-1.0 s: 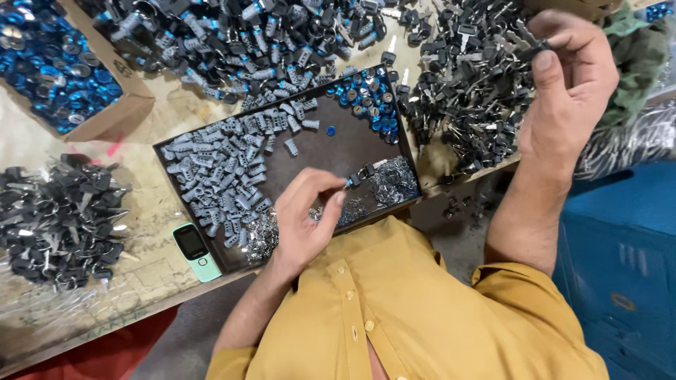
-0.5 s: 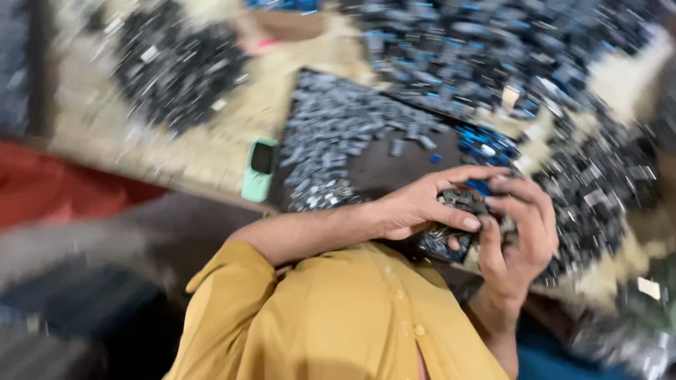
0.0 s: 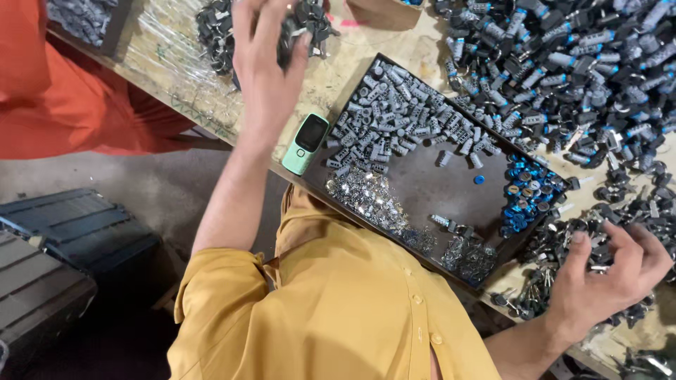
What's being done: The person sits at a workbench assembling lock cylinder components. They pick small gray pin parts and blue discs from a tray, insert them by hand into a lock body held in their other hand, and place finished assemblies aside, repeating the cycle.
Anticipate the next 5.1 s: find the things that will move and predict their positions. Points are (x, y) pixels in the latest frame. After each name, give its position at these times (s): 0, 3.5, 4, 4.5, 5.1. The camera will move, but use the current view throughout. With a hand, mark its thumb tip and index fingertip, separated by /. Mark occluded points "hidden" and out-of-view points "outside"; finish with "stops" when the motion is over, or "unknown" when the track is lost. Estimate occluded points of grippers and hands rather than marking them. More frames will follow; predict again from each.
left hand: (317, 44)/outside (438, 233)/(449, 227) (446, 240)/(455, 236) (436, 238)/(443, 233) (436, 243)/(442, 238)

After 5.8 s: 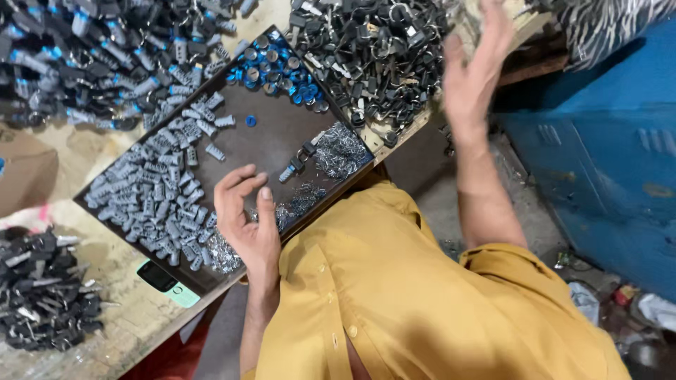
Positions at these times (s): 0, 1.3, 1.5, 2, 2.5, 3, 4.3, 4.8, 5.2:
left hand: (266, 187)/(262, 178) (249, 273)/(238, 272) (235, 281)/(225, 280) (265, 264)/(258, 260) (286, 240)/(282, 231) (280, 233)/(275, 223) (283, 233)/(282, 221) (287, 237)/(285, 229) (279, 241)/(283, 228)
right hand: (445, 34)/outside (274, 233)/(253, 226) (253, 238)/(242, 239) (260, 212)/(247, 216) (302, 179)/(295, 179) (302, 175)/(298, 174) stops

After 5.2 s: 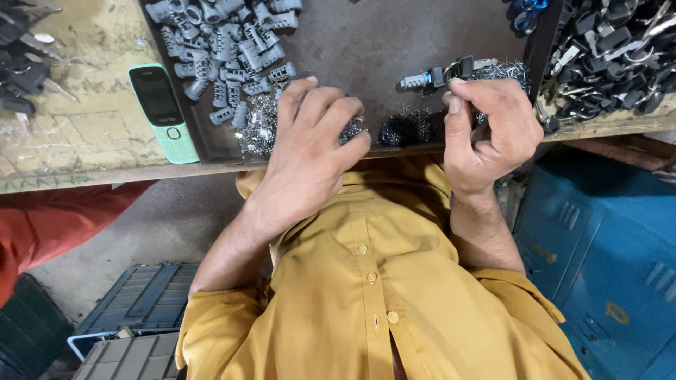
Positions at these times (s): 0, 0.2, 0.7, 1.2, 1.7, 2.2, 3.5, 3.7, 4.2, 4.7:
gray lock cylinder with blue cap and black keys: (437, 76) (437, 76) (437, 76) (437, 76) (452, 36) (451, 5) stops
left hand: (338, 155)/(357, 142) (338, 155)/(350, 144) (365, 155)/(379, 139) (386, 191)/(377, 186) (365, 188)/(354, 185) (381, 188)/(374, 184) (402, 166)/(396, 168) (405, 169)/(396, 169) (402, 168)/(400, 169) (397, 165)/(392, 167)
right hand: (457, 92)/(458, 82) (463, 88)/(461, 82) (480, 132)/(478, 132) (402, 178)/(412, 158) (457, 64)/(460, 38) (384, 188)/(393, 179) (413, 169)/(424, 163) (411, 168)/(421, 162) (416, 165)/(424, 157) (466, 121)/(479, 103)

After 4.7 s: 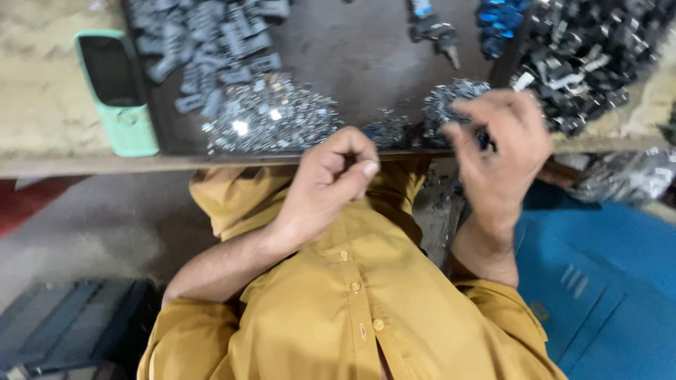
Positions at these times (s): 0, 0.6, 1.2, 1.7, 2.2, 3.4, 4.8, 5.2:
left hand: (374, 167)/(369, 169) (375, 168)/(370, 172) (394, 158)/(394, 165) (387, 158)/(387, 161) (349, 154)/(340, 159) (350, 150)/(346, 151) (323, 130)/(319, 123) (343, 133)/(338, 123)
right hand: (438, 129)/(452, 113) (487, 121)/(494, 113) (402, 168)/(421, 165) (396, 162)/(410, 160) (357, 50)/(362, 23) (377, 144)/(380, 129) outside (456, 12)/outside

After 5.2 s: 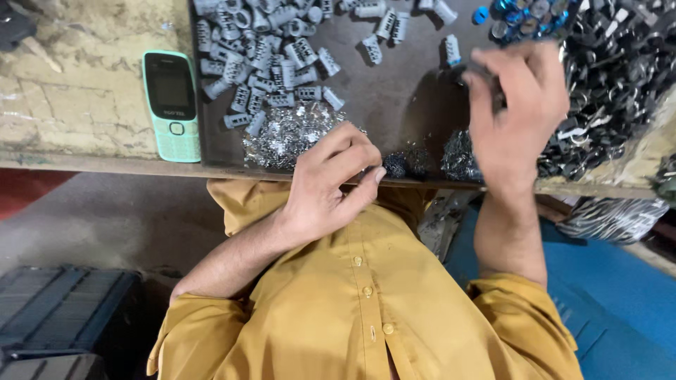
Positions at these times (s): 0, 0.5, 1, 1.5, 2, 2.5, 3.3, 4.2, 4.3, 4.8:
gray lock cylinder with blue cap and black keys: (455, 65) (455, 65) (455, 65) (455, 65) (459, 72) (407, 201) (432, 189) hidden hidden hidden
gray slotted lock cylinder: hidden hidden hidden hidden (370, 169) (379, 185) (402, 189) hidden hidden hidden
blue disc cap: hidden hidden (403, 179) (392, 175) (380, 170) (389, 189) (417, 189) hidden hidden hidden
left hand: (375, 173)/(372, 165) (374, 173)/(376, 166) (391, 193)/(390, 190) (394, 200)/(402, 175) (378, 174)/(380, 160) (388, 193)/(390, 178) (378, 209)/(357, 155) (302, 177)/(291, 170) (304, 176)/(293, 168) (321, 175)/(310, 165)
right hand: (484, 79)/(488, 64) (487, 56)/(497, 36) (405, 189)/(411, 168) (375, 209)/(395, 187) (479, 96)/(490, 80) (419, 198)/(420, 186) (441, 176)/(434, 147) (332, 156)/(320, 146) (336, 160)/(327, 129) (346, 169)/(340, 135)

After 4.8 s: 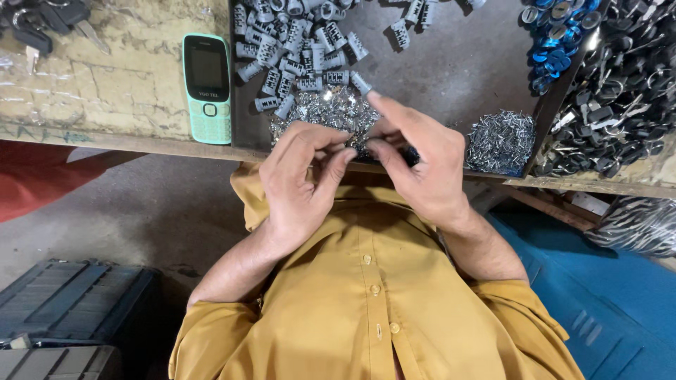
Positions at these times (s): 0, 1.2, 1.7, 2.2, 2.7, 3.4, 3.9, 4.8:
left hand: (353, 151)/(343, 140) (394, 179)/(387, 178) (397, 176)/(388, 176) (398, 174)/(391, 175) (418, 180)/(413, 180) (426, 181)/(427, 181) (424, 176)/(416, 179) (421, 177)/(415, 178)
right hand: (378, 145)/(374, 107) (464, 138)/(473, 128) (481, 115)/(488, 109) (470, 122)/(473, 112) (456, 167)/(461, 164) (439, 179)/(452, 173) (437, 176)/(443, 164) (503, 110)/(515, 108)

